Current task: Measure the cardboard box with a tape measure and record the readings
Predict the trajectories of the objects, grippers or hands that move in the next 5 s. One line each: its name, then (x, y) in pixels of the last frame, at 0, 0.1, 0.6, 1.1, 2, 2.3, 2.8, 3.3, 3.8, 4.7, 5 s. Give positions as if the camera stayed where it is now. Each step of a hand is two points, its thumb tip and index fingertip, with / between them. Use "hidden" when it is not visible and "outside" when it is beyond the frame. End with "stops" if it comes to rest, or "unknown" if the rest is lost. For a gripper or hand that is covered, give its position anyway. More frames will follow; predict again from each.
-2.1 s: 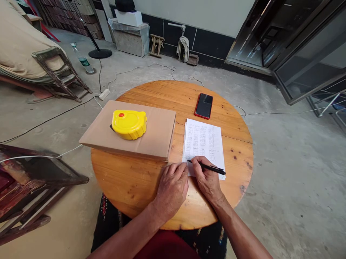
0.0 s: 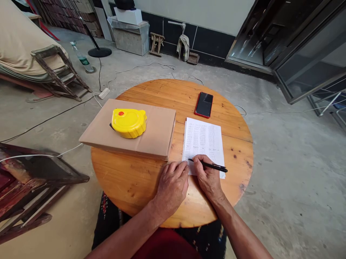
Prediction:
black pen: (209, 165) (209, 165) (209, 165) (211, 165) (210, 165) (213, 165) (212, 165) (211, 165) (212, 165) (215, 162) (208, 160)
right hand: (196, 159)/(193, 163) (196, 159)/(193, 163) (196, 160)/(193, 164) (198, 159)/(195, 163) (197, 159)/(194, 163) (200, 158)/(197, 163) (200, 159)/(196, 162) (199, 159)/(195, 162) (199, 159)/(197, 164) (208, 158)/(205, 154) (214, 161)/(204, 150)

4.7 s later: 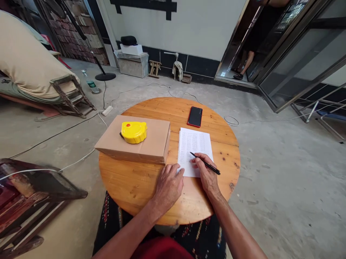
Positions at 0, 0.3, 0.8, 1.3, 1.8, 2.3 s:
black pen: (205, 163) (200, 163) (199, 159) (204, 152) stops
left hand: (179, 177)/(185, 170) (178, 177)/(185, 171) (177, 177)/(185, 171) (178, 178)/(185, 171) (180, 186)/(182, 181) (91, 168)/(93, 158)
right hand: (198, 159)/(196, 156) (205, 162)/(195, 154) (201, 169)/(197, 162) (212, 158)/(209, 152) (206, 165)/(205, 158) (127, 143)/(133, 119)

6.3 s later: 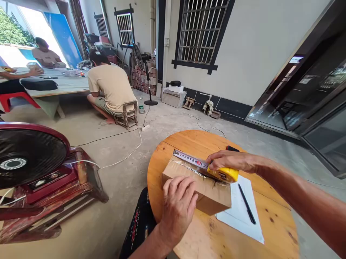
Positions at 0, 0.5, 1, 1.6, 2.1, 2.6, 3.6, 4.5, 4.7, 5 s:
yellow tape measure: hidden hidden hidden (268, 188) (269, 189) outside hidden outside outside (250, 223)
brown cardboard box: (197, 183) (198, 184) (199, 184) (201, 186) (201, 183) (200, 176) (198, 177) (199, 177) (200, 177) (197, 175)
left hand: (195, 192)/(198, 183) (194, 191)/(198, 184) (194, 192)/(198, 186) (193, 193)/(198, 185) (193, 192)/(199, 185) (199, 186)/(201, 180) (184, 182)/(187, 179) (183, 182)/(187, 178) (182, 183)/(182, 172) (175, 182)/(165, 166)

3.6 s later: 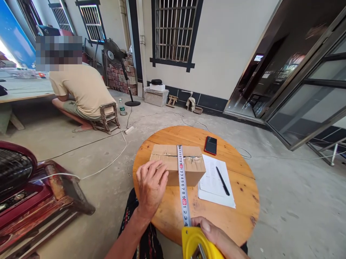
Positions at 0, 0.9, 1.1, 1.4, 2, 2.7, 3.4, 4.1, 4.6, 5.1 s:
yellow tape measure: hidden (202, 246) (210, 219) (219, 192) (212, 171) (193, 207) (192, 214) (208, 231) (187, 177) (171, 148)
brown cardboard box: (177, 164) (178, 164) (178, 163) (177, 163) (173, 159) (172, 155) (172, 155) (172, 156) stops
left hand: (165, 171)/(168, 167) (165, 171)/(168, 167) (163, 172)/(163, 162) (158, 174)/(148, 161) (154, 164)/(152, 159) (154, 165)/(151, 157) (154, 165)/(150, 158) (144, 163)/(142, 160) (156, 188)/(159, 180) (155, 176)/(148, 164)

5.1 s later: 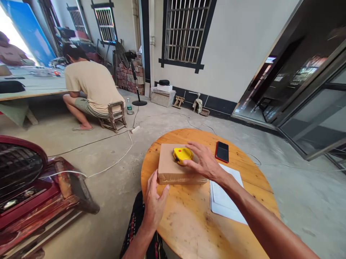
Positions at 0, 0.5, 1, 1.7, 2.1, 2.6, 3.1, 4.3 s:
black pen: (240, 193) (240, 193) (239, 191) (277, 214) (281, 215) (286, 214) (261, 210) (247, 206)
brown cardboard box: (182, 165) (173, 162) (169, 161) stops
white paper record sheet: (227, 193) (227, 193) (227, 193) (230, 186) (227, 187) (224, 192) stops
left hand: (166, 185)/(158, 171) (161, 175)/(152, 163) (217, 217)/(228, 216) (226, 201)/(230, 197) (219, 199)/(225, 200) (215, 208)/(220, 208) (216, 214)/(220, 211) (216, 222)/(224, 216)
right hand: (184, 161)/(185, 147) (212, 183)/(208, 173) (242, 196)/(240, 197) (275, 214)/(270, 201) (282, 221)/(276, 215) (282, 219)/(271, 204) (247, 202)/(247, 206) (232, 199)/(229, 201)

